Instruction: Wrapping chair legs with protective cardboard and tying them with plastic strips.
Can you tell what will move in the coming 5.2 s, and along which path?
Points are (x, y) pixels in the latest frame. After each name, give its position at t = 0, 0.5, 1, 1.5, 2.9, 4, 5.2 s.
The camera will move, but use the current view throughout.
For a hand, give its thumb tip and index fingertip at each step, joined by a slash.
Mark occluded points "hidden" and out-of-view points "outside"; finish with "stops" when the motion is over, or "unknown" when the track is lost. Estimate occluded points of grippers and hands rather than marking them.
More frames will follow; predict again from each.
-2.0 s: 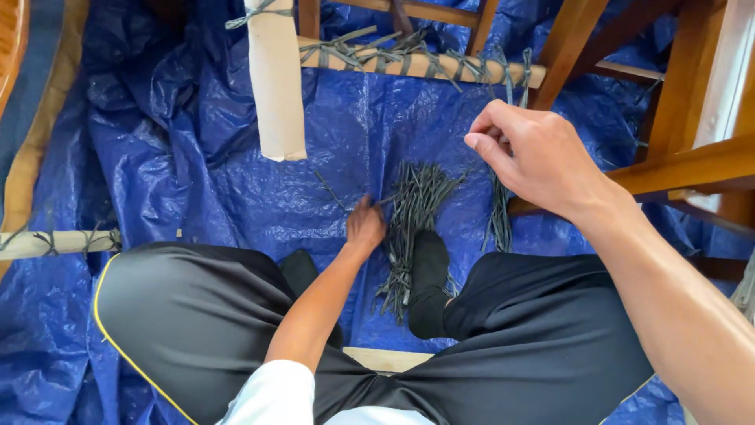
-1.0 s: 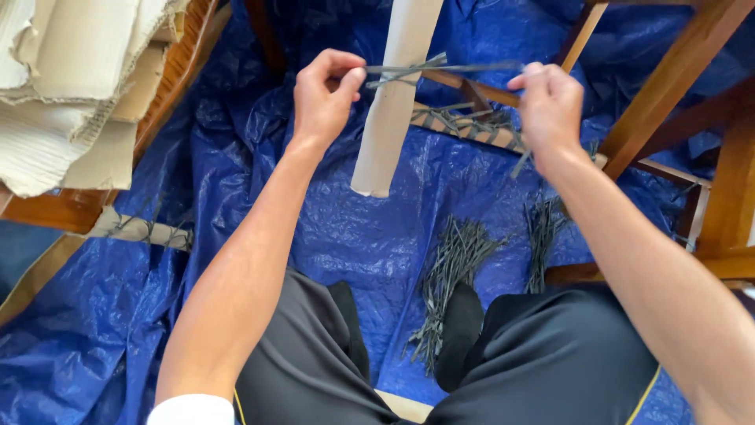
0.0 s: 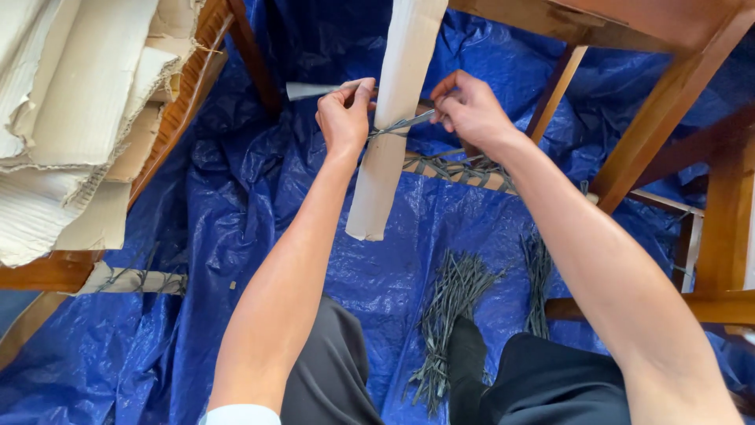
grey plastic tie strip: (373, 104) (364, 98) (366, 83) (371, 80) (387, 87) (410, 66) (407, 57)
left hand: (371, 80)/(372, 83) (374, 80)/(376, 77) (380, 69)/(386, 67) (380, 67)/(380, 63) (387, 69)/(382, 70) (414, 63)/(407, 57) (375, 190)/(358, 166)
right hand: (439, 99)/(433, 95) (439, 113)/(419, 109) (413, 93)/(421, 99) (424, 92)/(425, 93) (449, 89)/(429, 82) (414, 66)/(414, 58) (415, 49)/(412, 55)

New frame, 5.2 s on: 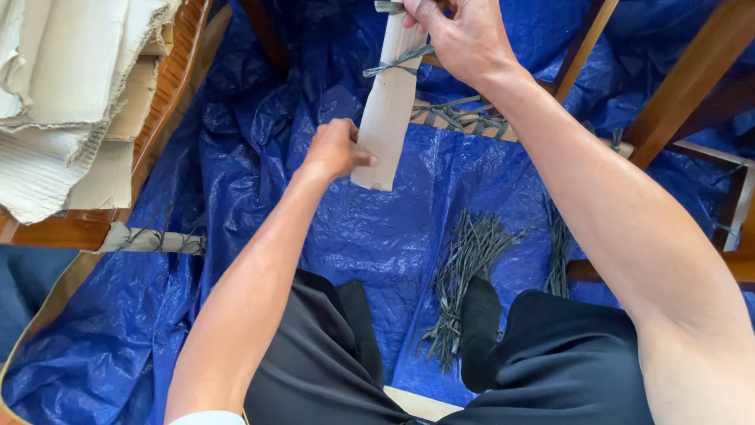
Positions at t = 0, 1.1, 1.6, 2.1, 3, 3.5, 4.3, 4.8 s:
grey plastic tie strip: (399, 8) (400, 12) (402, 26) (407, 39) (408, 28) (383, 20) (395, 43) (398, 31)
left hand: (374, 166)/(355, 139) (368, 121)/(365, 118) (387, 46)/(399, 11) (393, 7)/(394, 43) (362, 2)/(381, 15) (381, 9)/(377, 19) (394, 36)/(391, 21) (397, 30)/(390, 27)
right hand: outside/(406, 6) outside/(401, 3) (402, 20)/(405, 19) (410, 32)/(415, 28) (429, 21)/(439, 24) (389, 7)/(394, 13) (408, 37)/(401, 33) (409, 29)/(409, 18)

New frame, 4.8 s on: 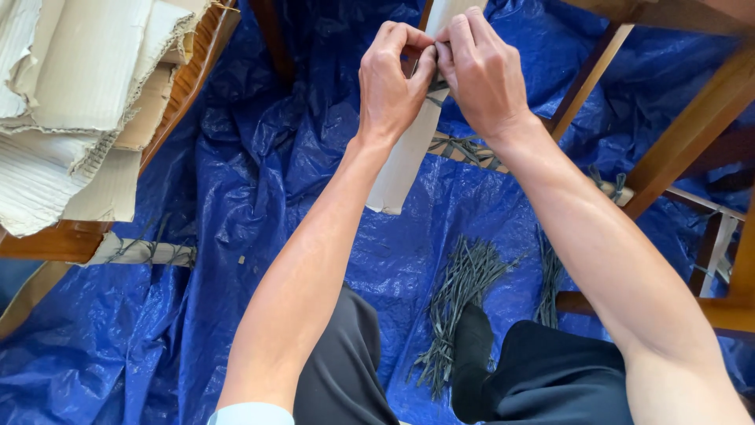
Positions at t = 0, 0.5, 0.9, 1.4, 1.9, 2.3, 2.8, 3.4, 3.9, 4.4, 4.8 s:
left hand: (433, 47)/(426, 43) (430, 40)/(436, 28) (422, 37)/(418, 33) (414, 33)/(409, 32) (408, 31)/(404, 33) (405, 32)/(403, 33) (458, 72)/(449, 69) (460, 267)/(462, 255) (491, 274)/(491, 253) (497, 283)/(498, 265) (500, 271)/(503, 253)
right hand: (444, 47)/(446, 37) (442, 40)/(456, 39) (439, 39)/(451, 35) (444, 43)/(457, 40) (447, 44)/(457, 46) (447, 47)/(456, 48) (544, 111)/(547, 105) (610, 224)/(620, 224) (629, 217)/(638, 217) (618, 222)/(629, 218) (587, 213)/(592, 208)

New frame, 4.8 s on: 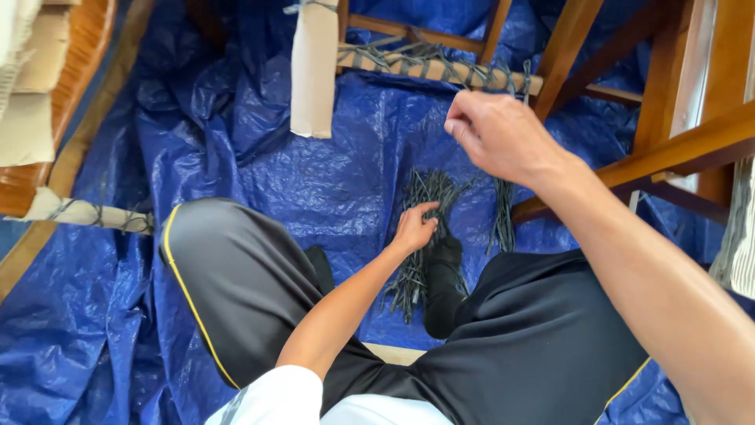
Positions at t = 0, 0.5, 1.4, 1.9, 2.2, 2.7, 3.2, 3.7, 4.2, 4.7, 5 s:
grey plastic tie strip: (429, 217) (370, 82) (349, 32) (346, 57) (347, 58) (344, 59) (312, 52) (290, 66) (291, 61) (293, 61) (302, 62)
long cardboard strip: (315, 65) (315, 65) (300, 36) (306, 43) (300, 39) (277, 12) stops
left hand: (434, 218)/(436, 202) (362, 100)/(369, 83) (294, 60)/(289, 44) (302, 50)/(320, 53) (301, 51)/(326, 67) (302, 66)/(312, 65) (244, 37)/(232, 42) (280, 75)/(263, 61) (295, 48)/(267, 42) (285, 55)/(289, 57) (296, 47)/(299, 67)
right hand: (449, 124)/(454, 119) (387, 97)/(382, 115) (356, 27)/(354, 29) (343, 62)/(324, 49) (338, 58)/(327, 45) (344, 49)/(336, 42) (363, 75)/(339, 65) (314, 66)/(305, 58) (293, 67)/(288, 53) (298, 64)/(289, 52) (309, 64)/(301, 53)

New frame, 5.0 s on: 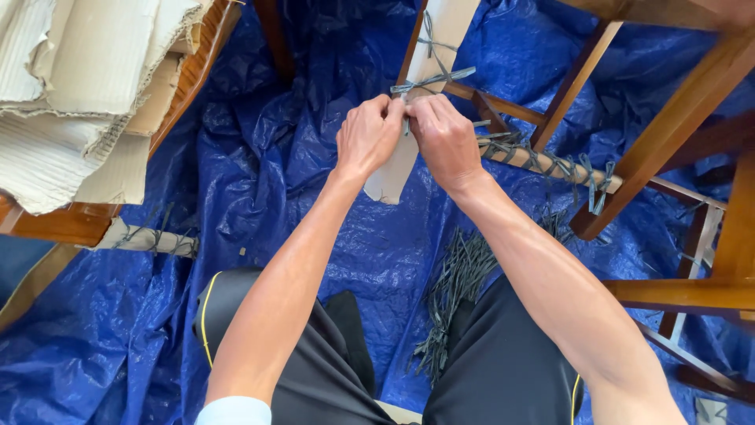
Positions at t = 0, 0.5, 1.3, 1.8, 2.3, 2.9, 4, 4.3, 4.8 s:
left hand: (401, 98)/(397, 115) (390, 95)/(394, 98) (398, 87)/(399, 85) (380, 89)/(382, 92) (385, 95)/(389, 100) (388, 104)/(390, 103) (399, 116)/(401, 100) (402, 115)/(399, 106) (405, 114)/(405, 104)
right hand: (416, 122)/(413, 111) (415, 118)/(418, 114) (422, 122)/(424, 116) (423, 132)/(422, 125) (405, 136)/(401, 116) (413, 109)/(406, 102) (408, 101)/(413, 97) (411, 97)/(423, 98) (411, 113)/(415, 103)

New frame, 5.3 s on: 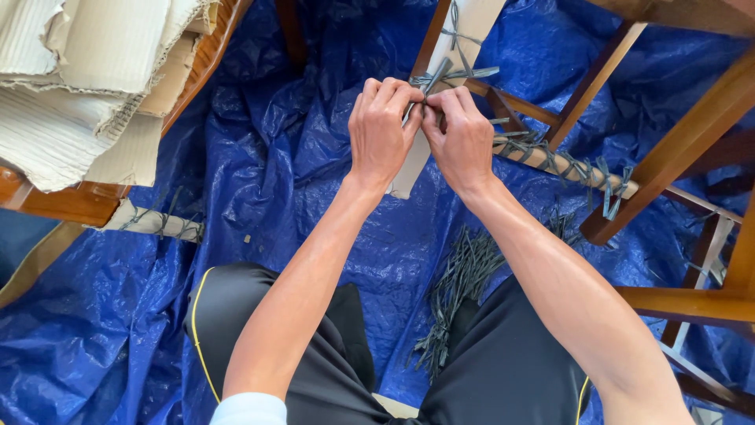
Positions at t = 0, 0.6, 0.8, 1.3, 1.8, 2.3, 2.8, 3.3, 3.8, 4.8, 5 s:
left hand: (420, 105)/(417, 98) (419, 107)/(417, 99) (419, 108)/(418, 98) (417, 105)/(414, 89) (416, 107)/(416, 108) (421, 108)/(418, 107) (421, 105)/(419, 108) (423, 106)/(417, 111) (423, 107)/(416, 110) (409, 107)/(411, 112) (407, 106)/(405, 103)
right hand: (425, 108)/(430, 103) (429, 93)/(434, 92) (429, 94)/(434, 95) (424, 105)/(427, 101) (424, 102)/(429, 104) (425, 94)/(431, 105) (425, 91)/(431, 107) (429, 96)/(432, 110) (433, 97)/(439, 106) (416, 114)/(420, 109) (419, 109)/(419, 110)

